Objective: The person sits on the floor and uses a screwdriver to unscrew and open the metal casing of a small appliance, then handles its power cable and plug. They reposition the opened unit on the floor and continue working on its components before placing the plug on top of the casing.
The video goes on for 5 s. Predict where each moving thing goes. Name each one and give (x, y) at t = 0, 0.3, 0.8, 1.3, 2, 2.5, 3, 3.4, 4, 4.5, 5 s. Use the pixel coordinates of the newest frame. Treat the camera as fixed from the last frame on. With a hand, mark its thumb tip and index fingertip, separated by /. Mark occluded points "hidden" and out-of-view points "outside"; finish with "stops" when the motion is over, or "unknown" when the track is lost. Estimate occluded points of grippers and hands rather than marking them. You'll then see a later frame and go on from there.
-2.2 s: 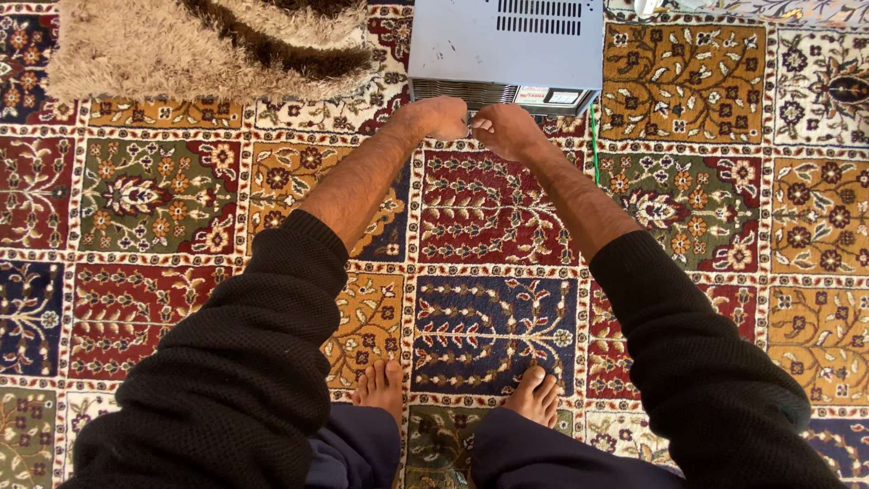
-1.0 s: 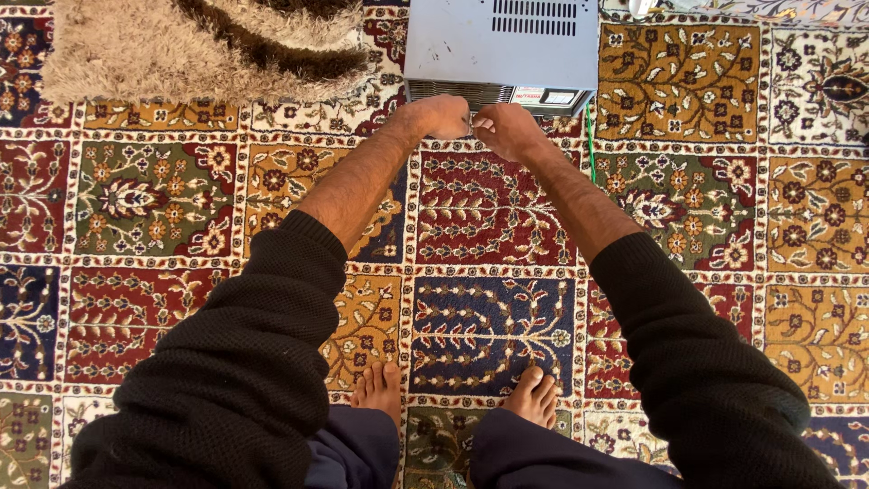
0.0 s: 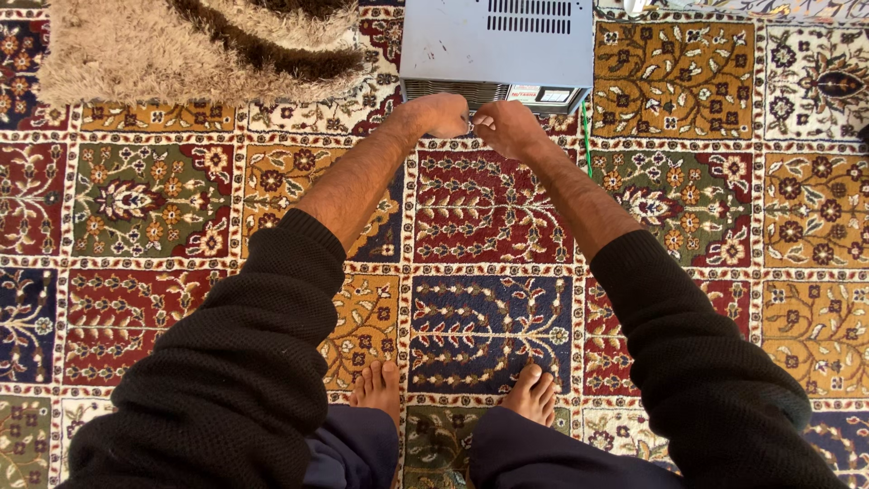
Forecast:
left hand: (461, 132)/(460, 136) (461, 132)/(459, 136) (461, 130)/(460, 132) (461, 130)/(458, 136) (459, 133)/(458, 138) (460, 130)/(455, 138) (461, 130)/(457, 136) (462, 130)/(456, 138) (459, 131)/(453, 142) (494, 93)/(477, 91) (520, 103)/(531, 42)
right hand: (463, 124)/(460, 119) (463, 122)/(459, 118) (463, 121)/(460, 117) (462, 122)/(460, 117) (463, 122)/(462, 117) (464, 120)/(462, 116) (465, 120)/(461, 115) (466, 120)/(462, 116) (464, 121)/(463, 117) (496, 95)/(497, 65) (543, 111)/(552, 41)

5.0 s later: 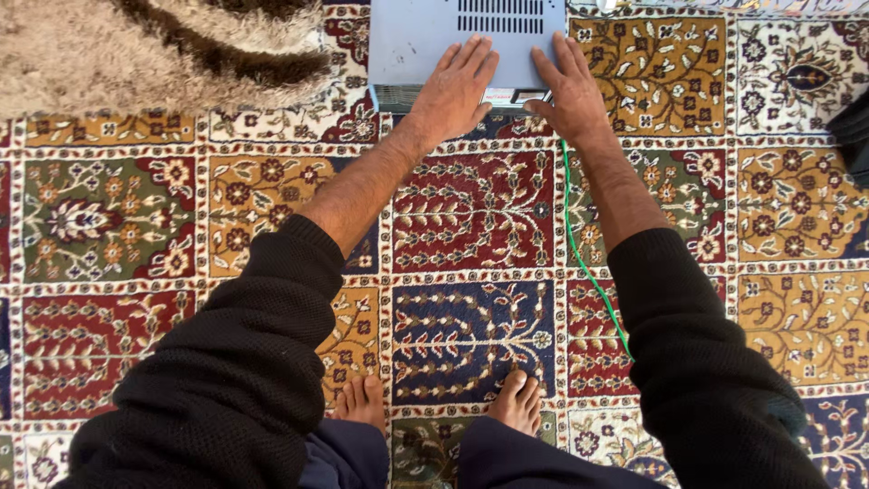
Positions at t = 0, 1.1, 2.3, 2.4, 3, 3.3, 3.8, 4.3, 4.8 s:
white plug with black cord: hidden hidden outside outside outside outside outside outside (511, 16)
white plug with green cord: (607, 4) (607, 4) (607, 4) (607, 4) (607, 4) (607, 4) (607, 4) (607, 4) (602, 27)
left hand: (495, 102)/(504, 40) (512, 128)/(527, 60) outside outside outside outside outside outside (526, 34)/(507, 14)
right hand: (519, 109)/(526, 38) (532, 127)/(538, 71) outside outside outside outside outside outside (583, 45)/(620, 32)

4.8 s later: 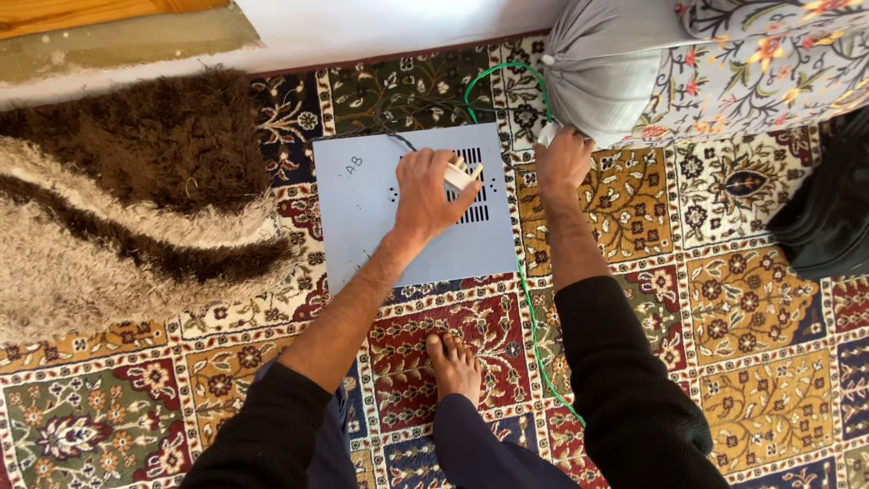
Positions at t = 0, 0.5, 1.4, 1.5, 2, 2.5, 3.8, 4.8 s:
white plug with black cord: (459, 177) (460, 200) (449, 149) (450, 154) (448, 169) (440, 175) (435, 222) (461, 212)
white plug with green cord: (549, 134) (530, 145) outside outside hidden hidden hidden hidden
left hand: (475, 186)/(454, 164) (475, 212)/(455, 189) (461, 141)/(446, 134) (463, 147)/(446, 138) (464, 166)/(446, 154) (454, 169)/(439, 162) (438, 232)/(429, 209) (439, 246)/(429, 218)
right hand: (533, 146)/(567, 131) (522, 158)/(545, 137) outside outside unknown

